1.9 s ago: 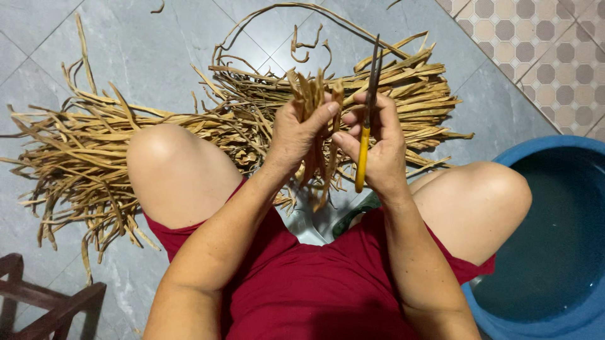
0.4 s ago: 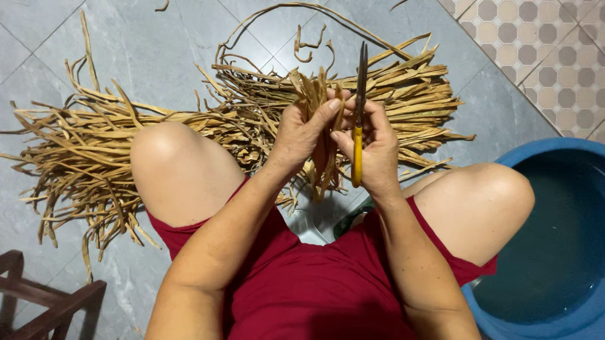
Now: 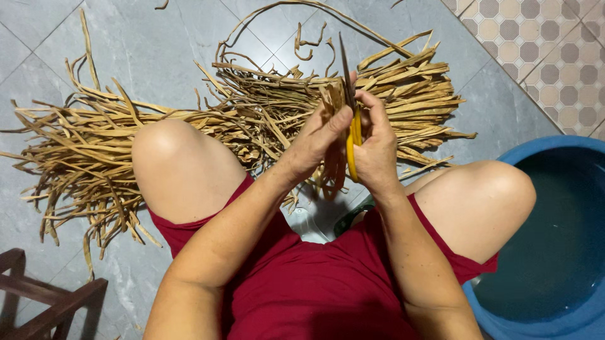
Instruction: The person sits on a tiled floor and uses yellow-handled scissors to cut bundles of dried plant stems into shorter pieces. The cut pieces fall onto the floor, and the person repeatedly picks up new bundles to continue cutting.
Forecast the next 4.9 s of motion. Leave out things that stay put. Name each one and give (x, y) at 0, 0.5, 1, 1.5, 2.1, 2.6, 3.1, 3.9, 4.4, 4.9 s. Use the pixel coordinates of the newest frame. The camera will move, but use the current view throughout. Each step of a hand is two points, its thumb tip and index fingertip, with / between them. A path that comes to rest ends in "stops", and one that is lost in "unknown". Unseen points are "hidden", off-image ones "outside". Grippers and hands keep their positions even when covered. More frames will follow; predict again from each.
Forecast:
yellow-handled scissors: (352, 115) (503, 122) (488, 128) (447, 104) (381, 125) (365, 130) (360, 134) (360, 134) (369, 128) (422, 104)
bundle of dried stems: (332, 132) (441, 107) (368, 89) (295, 82) (265, 98) (283, 99) (291, 101) (289, 100) (288, 96) (319, 82)
left hand: (348, 111)/(353, 78) (376, 157)/(385, 175) (279, 41)/(299, 30) (186, 18)/outside (280, 57)/(290, 66) (313, 92)/(317, 99) (305, 76)/(310, 96) (319, 87)/(322, 85) (316, 88)/(318, 82) (313, 94)/(317, 86)
right hand: (335, 129)/(354, 95) (455, 99)/(507, 89) (460, 117)/(487, 96) (434, 95)/(438, 92) (365, 128)/(377, 97) (347, 140)/(351, 116) (335, 147)/(359, 108) (333, 144)/(359, 108) (346, 137)/(358, 115) (388, 116)/(409, 81)

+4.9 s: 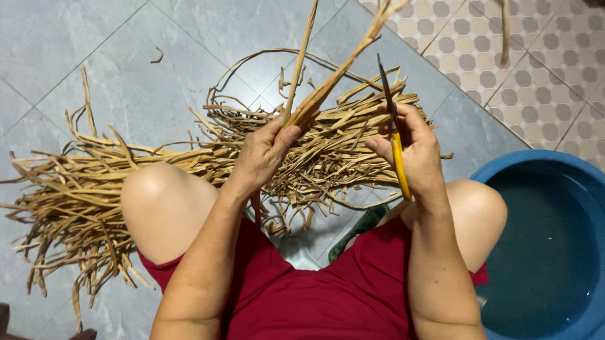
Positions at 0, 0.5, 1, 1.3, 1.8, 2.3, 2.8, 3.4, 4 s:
yellow-handled scissors: (394, 130) (393, 129) (407, 118) (412, 116) (429, 108) (433, 109) (382, 140) (376, 139) (425, 111)
bundle of dried stems: (301, 117) (302, 119) (303, 113) (304, 116) (306, 125) (301, 125) (284, 127) (291, 133) (313, 161)
left hand: (296, 128)/(300, 121) (298, 134)/(297, 120) (293, 133)/(296, 123) (292, 138)/(295, 128) (293, 146)/(297, 132) (285, 147)/(292, 136) (268, 146)/(277, 156) (278, 149)/(292, 152) (291, 174)/(298, 180)
right hand: (366, 143)/(381, 111) (365, 139)/(384, 107) (384, 126)/(389, 114) (384, 123)/(399, 101) (397, 111)/(420, 92) (411, 110)/(419, 104) (363, 153)/(363, 128) (359, 144)/(360, 135) (403, 112)/(408, 97)

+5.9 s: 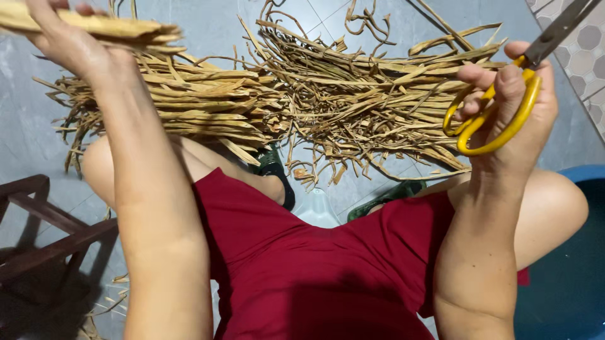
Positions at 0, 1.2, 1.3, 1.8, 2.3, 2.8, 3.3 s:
yellow-handled scissors: (520, 76) outside outside outside outside (604, 131) (505, 83)
bundle of dried stems: hidden hidden hidden hidden (409, 93) outside (415, 96)
left hand: outside (373, 73)/(376, 70) (399, 89)/(402, 85) (418, 111)/(428, 96) (422, 108)/(426, 92) outside (421, 115)/(426, 114)
right hand: (508, 70)/(510, 57) outside outside outside outside (585, 125)/(601, 105) (467, 88)/(501, 59)

